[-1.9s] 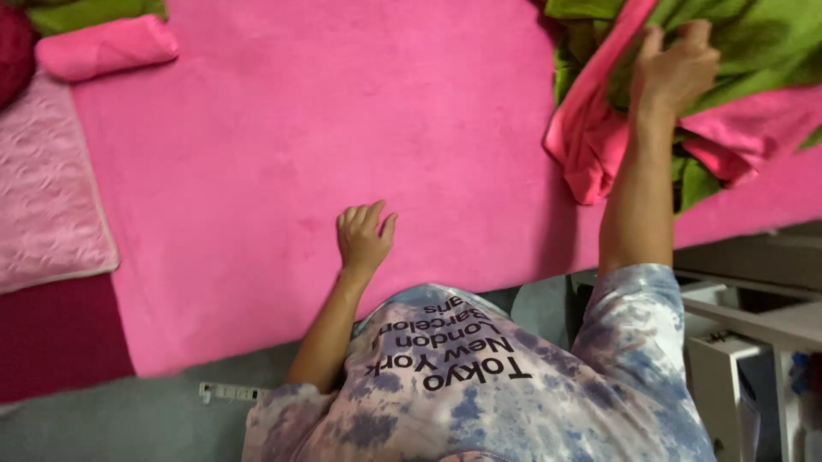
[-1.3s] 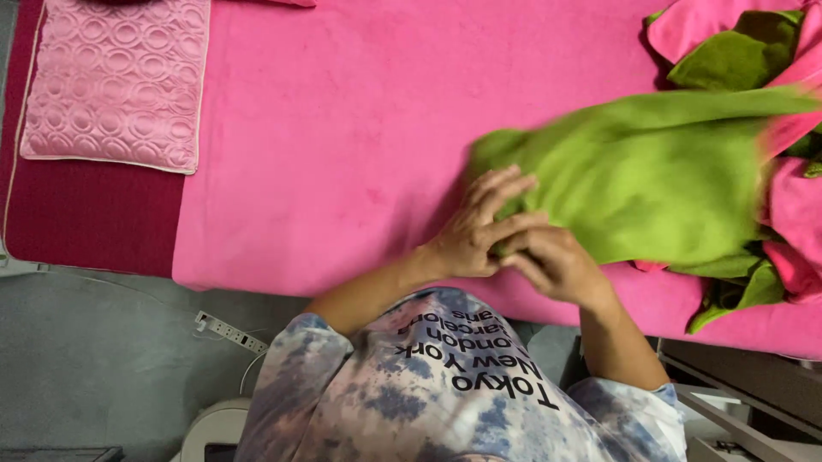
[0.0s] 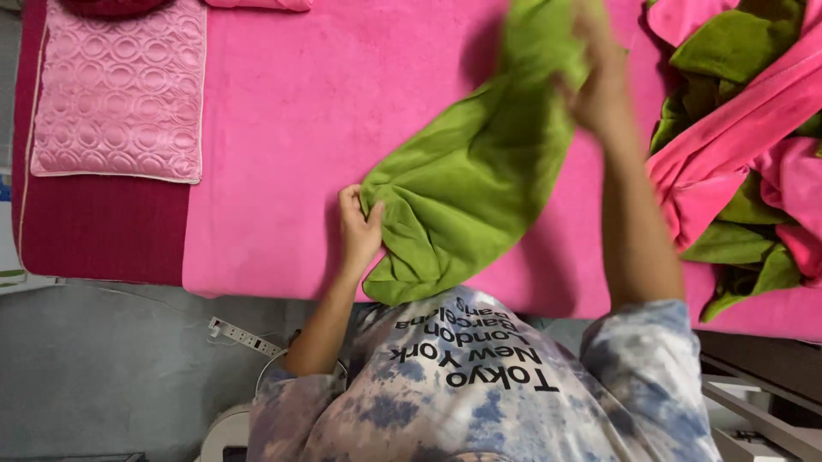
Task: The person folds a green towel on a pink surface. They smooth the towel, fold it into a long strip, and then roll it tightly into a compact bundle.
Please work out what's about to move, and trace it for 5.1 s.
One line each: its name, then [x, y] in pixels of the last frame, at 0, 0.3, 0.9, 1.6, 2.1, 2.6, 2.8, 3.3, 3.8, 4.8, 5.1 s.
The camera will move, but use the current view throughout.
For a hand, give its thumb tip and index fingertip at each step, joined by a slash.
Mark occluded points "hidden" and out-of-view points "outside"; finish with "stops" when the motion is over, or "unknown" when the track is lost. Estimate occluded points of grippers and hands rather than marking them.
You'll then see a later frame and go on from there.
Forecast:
green towel: [475, 173] [488, 156] [503, 142] [464, 225] [484, 82] [494, 51] [497, 39] [469, 58] [470, 79] [469, 86] [470, 75]
left hand: [380, 203]/[361, 187] [374, 267]/[389, 253] [414, 232]/[423, 224] [385, 337]/[394, 369] [363, 104]/[372, 117] [373, 74]/[404, 62] [368, 60]/[404, 40] [397, 160]/[408, 156] [379, 228]/[392, 220] [437, 249]/[423, 242] [459, 198]/[437, 156]
right hand: [558, 72]/[577, 20] [426, 284]/[433, 273] [466, 242]/[462, 217] [599, 347]/[591, 346] [664, 59]/[667, 77] [736, 12]/[730, 20] [634, 66]/[612, 71] [537, 157]/[532, 151] [540, 226]/[529, 220] [485, 247]/[488, 236] [470, 197]/[486, 161]

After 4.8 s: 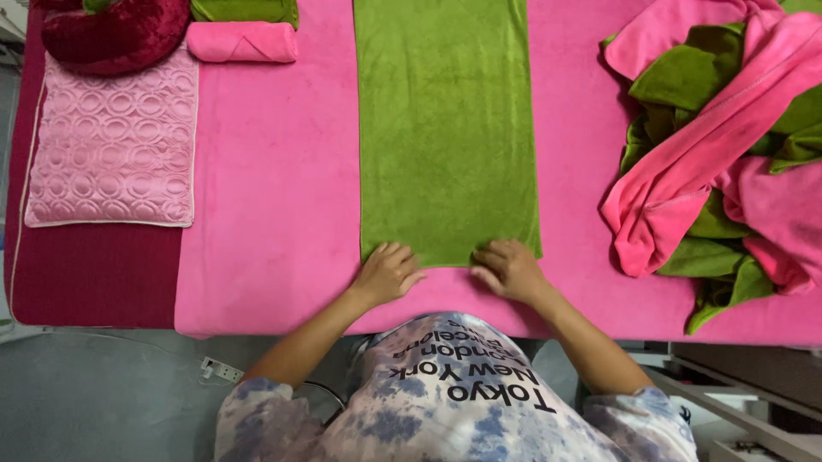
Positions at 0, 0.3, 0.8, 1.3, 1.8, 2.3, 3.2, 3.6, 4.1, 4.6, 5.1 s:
green towel: [446, 122] [444, 113] [442, 108] [444, 95] [444, 103] [448, 99] [448, 90] [448, 103] [452, 120] [449, 127] [451, 131]
left hand: [426, 273]/[412, 267] [444, 224]/[421, 186] [439, 175]/[411, 141] [385, 87]/[354, 75] [358, 67]/[348, 67] [439, 81]/[407, 46] [442, 98]/[423, 68] [420, 148]/[393, 118] [432, 274]/[434, 257] [430, 269]/[430, 264] [376, 268]/[383, 266]
right hand: [471, 269]/[474, 258] [454, 222]/[467, 188] [467, 164]/[485, 132] [479, 90]/[491, 64] [529, 35]/[534, 41] [464, 40]/[487, 12] [439, 81]/[457, 50] [482, 123]/[511, 89] [497, 232]/[505, 198] [457, 268]/[460, 266] [445, 230]/[465, 191]

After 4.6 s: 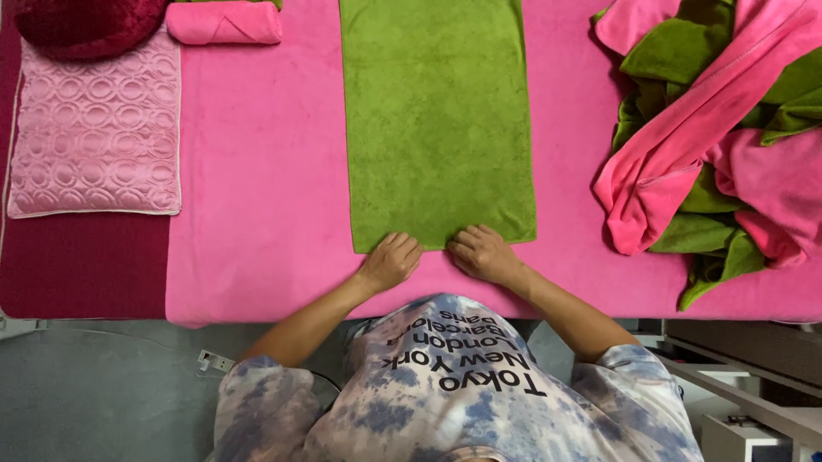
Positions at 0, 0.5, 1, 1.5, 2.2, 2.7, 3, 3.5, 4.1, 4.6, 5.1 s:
green towel: [438, 109] [440, 113] [438, 112] [434, 108] [427, 98] [403, 48] [408, 33] [405, 31] [420, 38] [434, 51] [435, 50]
left hand: [422, 254]/[422, 249] [367, 254]/[373, 252] [365, 255]/[372, 252] [377, 254]/[376, 253] [377, 253]/[371, 242] [363, 246]/[360, 242] [355, 246]/[355, 245] [353, 243]/[351, 247] [396, 110]/[377, 78] [403, 102]/[380, 64] [412, 107]/[383, 66]
right hand: [448, 252]/[451, 250] [436, 214]/[455, 175] [512, 229]/[528, 196] [524, 244]/[522, 233] [532, 201]/[533, 203] [401, 68]/[402, 64] [358, 62]/[356, 61] [347, 62]/[345, 61] [442, 40]/[442, 37] [503, 60]/[505, 58] [473, 78]/[475, 80]

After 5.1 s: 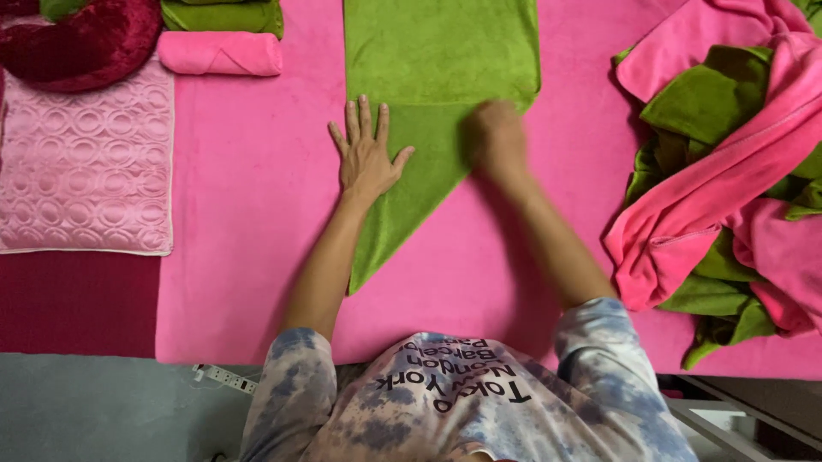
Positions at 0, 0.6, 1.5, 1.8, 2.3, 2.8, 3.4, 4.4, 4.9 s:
green towel: [439, 92] [437, 94] [430, 100] [430, 105] [430, 114] [431, 104] [433, 97] [430, 93] [422, 95]
left hand: [412, 150]/[383, 105] [411, 148]/[380, 102] [405, 289]/[373, 251] [401, 319]/[367, 282] [372, 244]/[362, 226] [401, 245]/[362, 210] [400, 243]/[360, 206] [359, 243]/[346, 250] [336, 250]/[332, 255]
right hand: [479, 123]/[480, 124] [489, 112]/[528, 85] [349, 162]/[340, 117] [352, 205]/[345, 158] [361, 356]/[351, 346] [405, 220]/[414, 178] [517, 88]/[537, 60] [522, 94]/[531, 102] [525, 91]/[531, 100]

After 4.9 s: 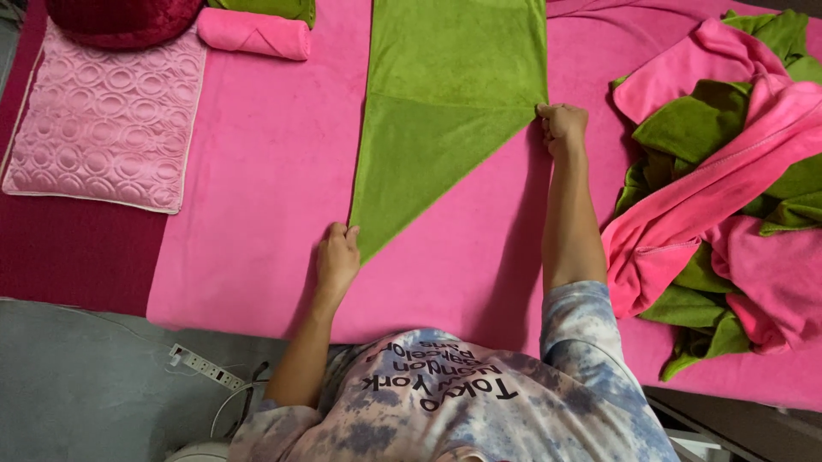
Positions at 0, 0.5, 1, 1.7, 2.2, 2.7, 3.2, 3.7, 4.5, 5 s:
green towel: [450, 92] [439, 149] [435, 168] [438, 168] [437, 164] [431, 165] [432, 161] [438, 157] [431, 156] [429, 151]
left hand: [353, 226]/[347, 233] [301, 279]/[293, 285] [325, 223]/[311, 218] [351, 174]/[341, 177] [349, 172]/[338, 170] [491, 251]/[497, 249] [500, 243]/[499, 247] [489, 238]/[499, 233] [419, 204]/[380, 165] [422, 204]/[376, 161]
right hand: [541, 102]/[546, 111] [524, 207]/[530, 219] [507, 236]/[511, 248] [508, 235]/[510, 244] [509, 235]/[513, 247] [561, 73]/[569, 73] [567, 66]/[569, 67] [575, 66]/[569, 62] [400, 45]/[415, 12] [404, 59]/[420, 24]

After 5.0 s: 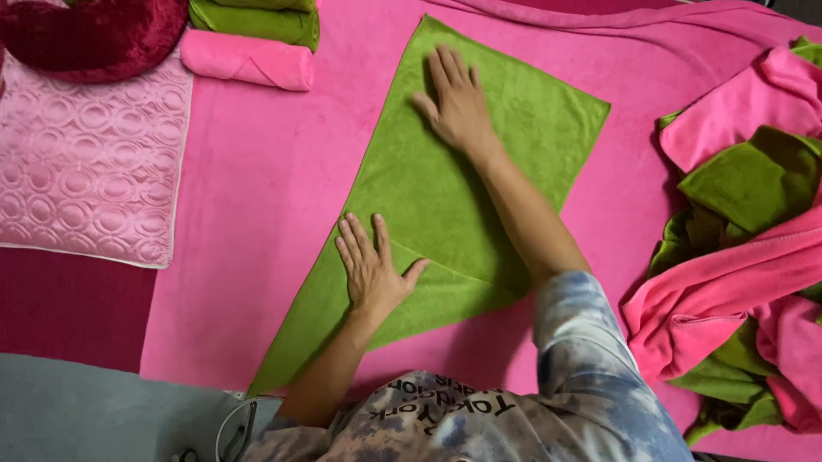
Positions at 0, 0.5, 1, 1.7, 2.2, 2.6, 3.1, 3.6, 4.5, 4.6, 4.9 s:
green towel: [437, 203] [443, 218] [443, 215] [441, 215] [408, 211] [400, 197] stops
left hand: [427, 261]/[376, 215] [433, 267]/[378, 213] [510, 307]/[514, 305] [505, 305]/[510, 298] [357, 236]/[357, 234] [344, 220]/[342, 231] [335, 222]/[333, 233] [339, 224]/[329, 216] stops
right hand: [410, 94]/[430, 50] [571, 109]/[591, 77] [605, 109]/[608, 107] [613, 116]/[594, 102] [489, 38]/[481, 33] [440, 34]/[436, 34] [423, 16]/[424, 19] [427, 28]/[428, 27] [422, 20]/[431, 21] [418, 27]/[428, 26] [414, 23]/[435, 30]

